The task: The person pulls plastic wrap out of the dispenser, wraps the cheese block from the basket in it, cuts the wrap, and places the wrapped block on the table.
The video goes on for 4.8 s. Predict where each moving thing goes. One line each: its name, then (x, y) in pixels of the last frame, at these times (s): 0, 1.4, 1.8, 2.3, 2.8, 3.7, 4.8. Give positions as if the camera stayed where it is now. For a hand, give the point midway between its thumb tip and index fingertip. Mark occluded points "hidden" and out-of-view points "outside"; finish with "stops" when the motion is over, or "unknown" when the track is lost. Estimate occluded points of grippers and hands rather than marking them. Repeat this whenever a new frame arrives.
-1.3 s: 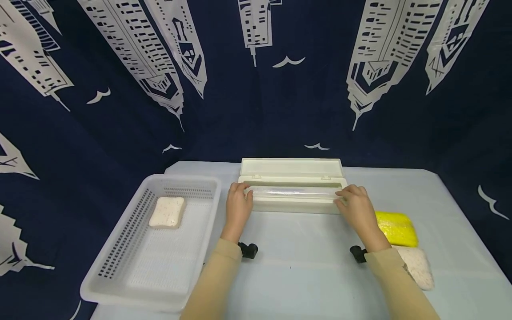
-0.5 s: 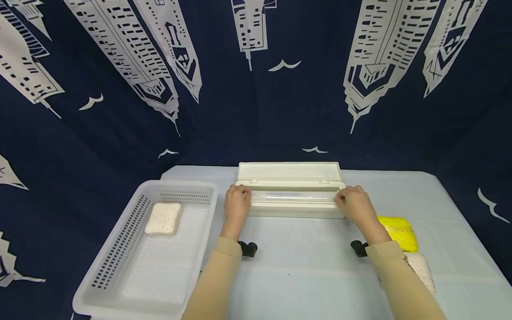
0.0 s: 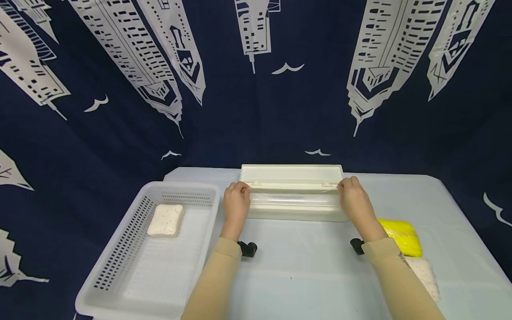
clear plastic wrap sheet: (294, 192) (302, 159) (304, 155) (302, 161) (297, 201) (296, 247) (295, 255)
left hand: (254, 189) (251, 137) (249, 128) (241, 145) (234, 203) (233, 290) (244, 311)
right hand: (347, 186) (374, 139) (386, 128) (383, 149) (385, 219) (373, 305) outside

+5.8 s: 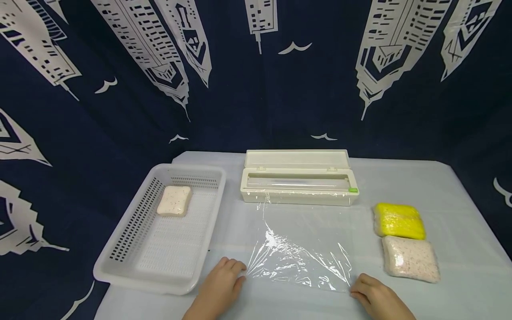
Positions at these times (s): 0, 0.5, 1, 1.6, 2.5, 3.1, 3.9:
white speckled cheese block: (174, 201) (174, 201) (174, 201) (174, 199) (180, 181) (264, 202) (300, 253)
left hand: (249, 273) (193, 203) (168, 183) (178, 204) (181, 187) (260, 208) (299, 252)

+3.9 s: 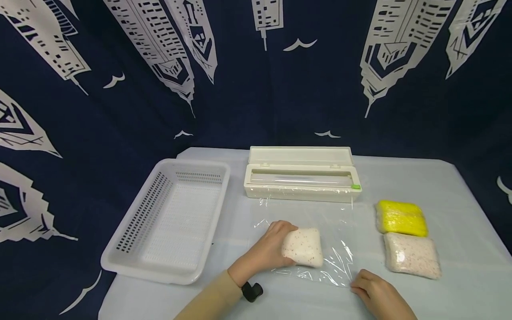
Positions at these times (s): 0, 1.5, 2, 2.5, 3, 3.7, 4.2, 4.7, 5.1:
clear plastic wrap sheet: (302, 238) (302, 238) (302, 238) (302, 236) (303, 230) stops
left hand: (301, 246) (277, 262) (262, 270) (260, 264) (260, 253) (260, 247) (258, 247) (272, 251) (287, 258)
right hand: (358, 292) (356, 290) (356, 290) (359, 284) (361, 268) (357, 258) (355, 258) (341, 260) (327, 265)

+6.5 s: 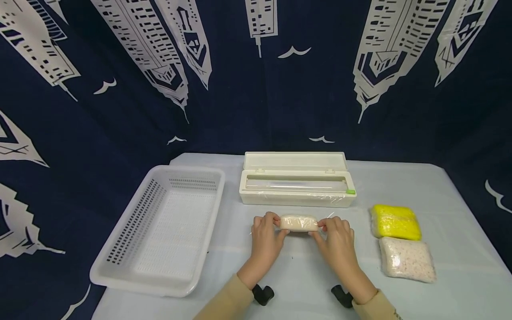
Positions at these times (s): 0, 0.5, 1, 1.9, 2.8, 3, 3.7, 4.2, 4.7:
white speckled cheese block: (299, 224) (297, 213) stops
clear plastic wrap sheet: (299, 219) (297, 212) (297, 208) stops
green slide cutter: (350, 191) (350, 191) (350, 191) (350, 191) (351, 192) (351, 192) (349, 193) (337, 192) (327, 192)
left hand: (290, 227) (288, 208) (289, 202) (302, 187) (352, 190) (355, 191) (354, 197) (339, 196) (324, 194)
right hand: (320, 232) (317, 212) (316, 204) (350, 187) (345, 190) (347, 190) (347, 193) (344, 192) (342, 191)

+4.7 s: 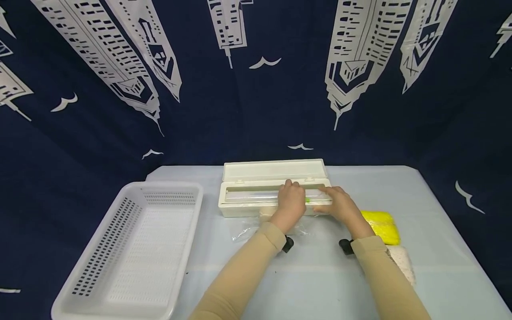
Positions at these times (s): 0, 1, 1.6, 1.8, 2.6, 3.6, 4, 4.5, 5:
green slide cutter: (306, 200) (228, 201) (222, 201) stops
left hand: (304, 202) (230, 200) (226, 199) (235, 200) (241, 209) (262, 206) (274, 211) (270, 213) (268, 215)
right hand: (322, 198) (320, 198) (320, 197) (320, 198) (325, 208) (303, 207) (295, 213) stops

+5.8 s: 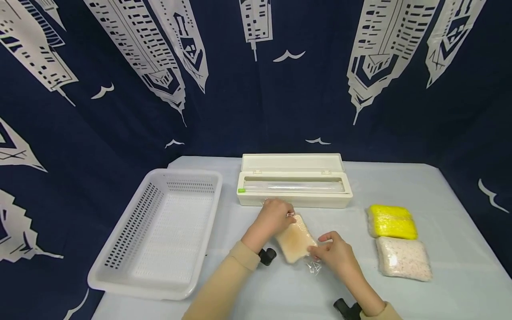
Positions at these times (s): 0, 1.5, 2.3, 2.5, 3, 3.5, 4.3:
white speckled cheese block: (296, 239) (299, 248) stops
clear plastic wrap sheet: (298, 241) (299, 248) (300, 249) (300, 249) (300, 253) stops
left hand: (300, 218) (288, 227) (298, 227) (299, 228) (300, 235) (299, 245) (297, 259)
right hand: (318, 244) (316, 229) (307, 227) (305, 226) (304, 232) (305, 238) (317, 250)

